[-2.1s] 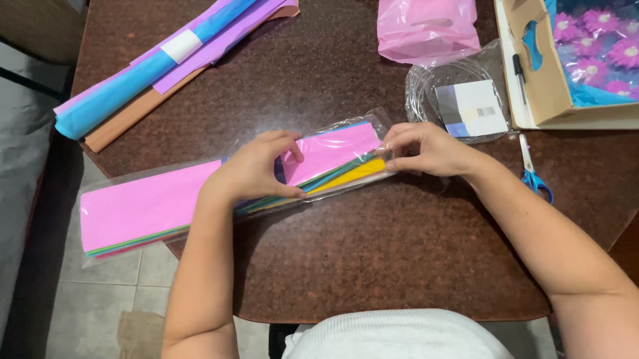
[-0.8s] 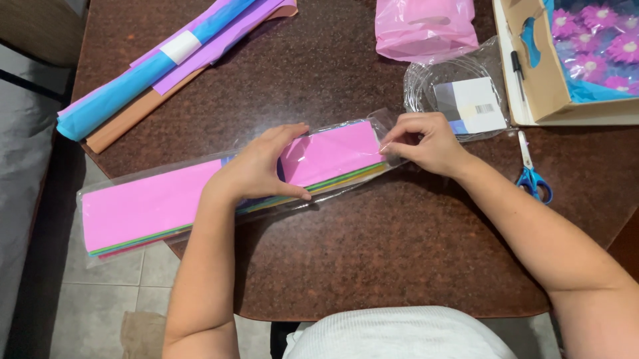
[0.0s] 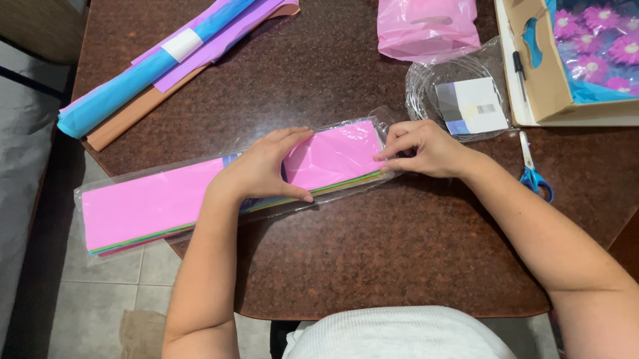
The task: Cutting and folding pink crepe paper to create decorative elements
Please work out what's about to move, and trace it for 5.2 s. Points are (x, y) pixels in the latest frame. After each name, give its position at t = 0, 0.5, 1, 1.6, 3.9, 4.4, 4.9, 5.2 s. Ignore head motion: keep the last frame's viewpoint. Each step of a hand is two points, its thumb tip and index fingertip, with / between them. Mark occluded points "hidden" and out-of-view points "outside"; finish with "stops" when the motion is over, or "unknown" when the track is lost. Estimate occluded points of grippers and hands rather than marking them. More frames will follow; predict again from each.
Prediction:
clear plastic pack of colored crepe paper: (243, 206) (243, 207) (244, 207) (245, 207) (155, 138) (173, 68) (166, 52) (166, 52)
long folded pink crepe paper with blue label: (236, 182) (236, 182) (235, 182) (236, 182) hidden hidden (398, 168) (366, 215)
left hand: (313, 204)/(312, 134) (312, 204)/(312, 136) (312, 205)/(312, 136) (312, 205)/(312, 137) (219, 131)/(227, 79) (235, 62)/(221, 20) (268, 80)/(262, 44) (350, 226)/(368, 179)

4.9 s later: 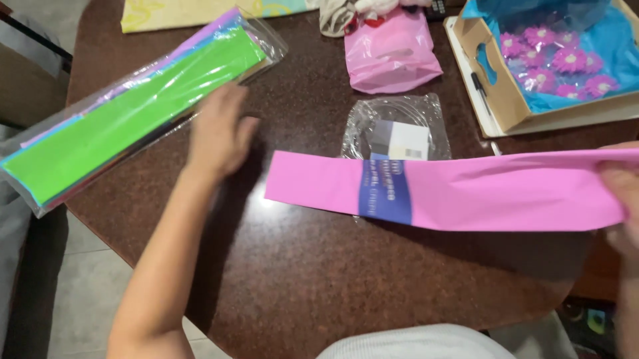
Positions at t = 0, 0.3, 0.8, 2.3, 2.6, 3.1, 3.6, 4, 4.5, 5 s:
long folded pink crepe paper with blue label: (387, 191) (364, 244) (361, 267) (280, 240) (280, 247) (276, 242) (278, 240) (279, 239) (281, 241) (284, 240)
coil of wire in a clear bag: (395, 133) (395, 133) (396, 143) (315, 87) stops
left hand: (251, 125)/(241, 93) (351, 258)/(361, 209) (347, 297)/(354, 271) (261, 226)/(278, 210) (289, 218)/(296, 203) (380, 232)/(383, 215) (386, 241)/(389, 205) (393, 241)/(384, 236) (401, 246)/(392, 247) (386, 244)/(402, 234)
right hand: (596, 174)/(600, 161) (552, 249)/(549, 235) (440, 203)/(426, 176) (459, 196)/(456, 172) (446, 192)/(443, 180) (424, 224)/(424, 207) (422, 228)/(425, 204) (428, 231)/(431, 218) (443, 228)/(444, 215) (445, 211)/(434, 208)

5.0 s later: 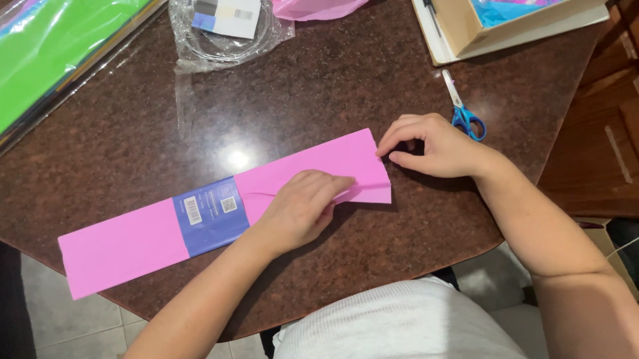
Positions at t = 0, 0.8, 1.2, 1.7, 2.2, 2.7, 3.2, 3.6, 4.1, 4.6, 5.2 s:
long folded pink crepe paper with blue label: (212, 215) (214, 217) (217, 217) (223, 220) (217, 226) (200, 229) (211, 242) (212, 239) (219, 243) (217, 246) (216, 248)
blue-handled scissors: (460, 109) (460, 109) (462, 118) (454, 161) (411, 156) (395, 231) (369, 229) (369, 226) stops
left hand: (331, 202)/(345, 188) (327, 193)/(332, 176) (297, 178)/(292, 144) (317, 175)/(313, 145) (309, 197)/(330, 173) (306, 190)/(332, 141) (318, 210)/(347, 166) (318, 209)/(347, 163) (324, 212)/(353, 170) (324, 217)/(353, 172) (331, 216)/(356, 178)
right hand: (390, 156)/(378, 155) (379, 154)/(375, 147) (471, 136)/(481, 131) (448, 177)/(452, 172) (389, 164)/(413, 153) (399, 249)/(394, 237) (367, 242)/(376, 238) stops

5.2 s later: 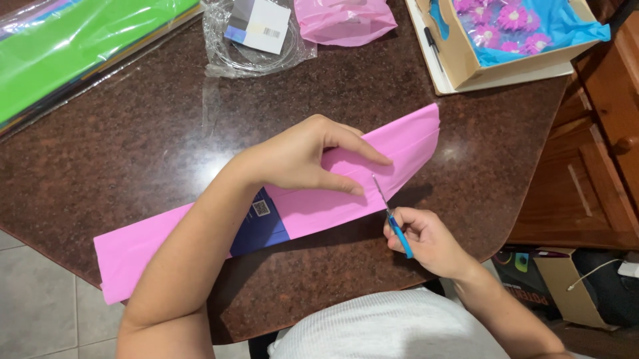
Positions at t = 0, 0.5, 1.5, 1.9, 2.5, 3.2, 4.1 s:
long folded pink crepe paper with blue label: (257, 222) (256, 229) (262, 233) (260, 231) (262, 233) stops
left hand: (365, 198)/(391, 165) (368, 198)/(395, 173) (374, 206)/(401, 179) (367, 199)/(393, 171) (369, 201)/(396, 169) (373, 205)/(399, 173) (379, 206)/(404, 181)

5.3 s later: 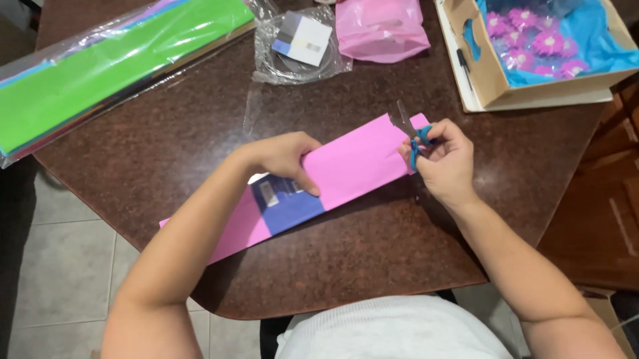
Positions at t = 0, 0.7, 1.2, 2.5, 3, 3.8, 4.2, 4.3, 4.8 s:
long folded pink crepe paper with blue label: (286, 200) (288, 183) (302, 193) (303, 196) (306, 199) (307, 203) (309, 207) stops
blue-handled scissors: (414, 137) (440, 212) (407, 214) (406, 218) (405, 216) (405, 213) (405, 221) stops
small pink crepe paper piece: (419, 128) (385, 119) stops
left hand: (318, 197)/(322, 170) (339, 165)/(369, 132) (362, 187)/(392, 152) (363, 186)/(392, 152) (365, 191)/(396, 158) (369, 195)/(400, 158) (379, 186)/(407, 162) (379, 186)/(407, 161) (380, 192)/(409, 160)
right hand: (402, 147)/(428, 138) (435, 236)/(434, 225) (395, 230)/(407, 229) (397, 237)/(410, 236) (392, 235)/(405, 233) (393, 235)/(405, 233) (392, 237)/(403, 233) stops

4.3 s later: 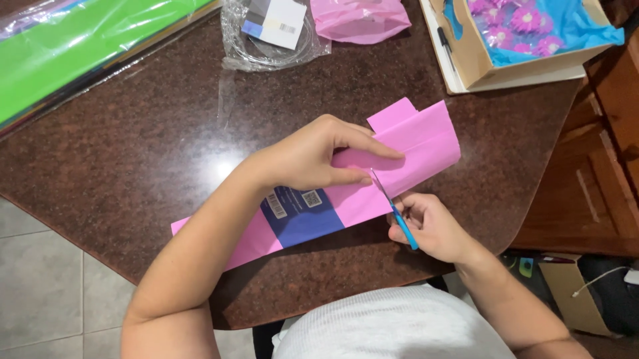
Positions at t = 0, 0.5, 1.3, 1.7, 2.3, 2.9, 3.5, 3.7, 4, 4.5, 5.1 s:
long folded pink crepe paper with blue label: (300, 208) (303, 213) (304, 218) (303, 215) (307, 219) (306, 219) (306, 222) (304, 221) (300, 214) (297, 201) (216, 123)
blue-handled scissors: (395, 210) (396, 212) (392, 209) (394, 209) (397, 212) (393, 211) (390, 207) (389, 206) (441, 248) (441, 158) (457, 166)
left hand: (374, 183)/(404, 156) (375, 189)/(406, 154) (363, 193)/(396, 158) (365, 173)/(392, 163) (369, 194)/(398, 155) (369, 185)/(398, 155) (370, 190)/(399, 157) (369, 192)/(398, 158) (363, 186)/(390, 158) (307, 167)/(310, 125) (174, 139)/(173, 136)
right hand: (385, 233)/(394, 226) (383, 229)/(391, 226) (380, 230)/(393, 227) (387, 233)/(398, 229) (381, 230)/(390, 224) (378, 235)/(389, 226) (373, 230)/(373, 196) (376, 234)/(373, 198) (455, 273)/(448, 256) (427, 166)/(452, 158) (436, 172)/(465, 163)

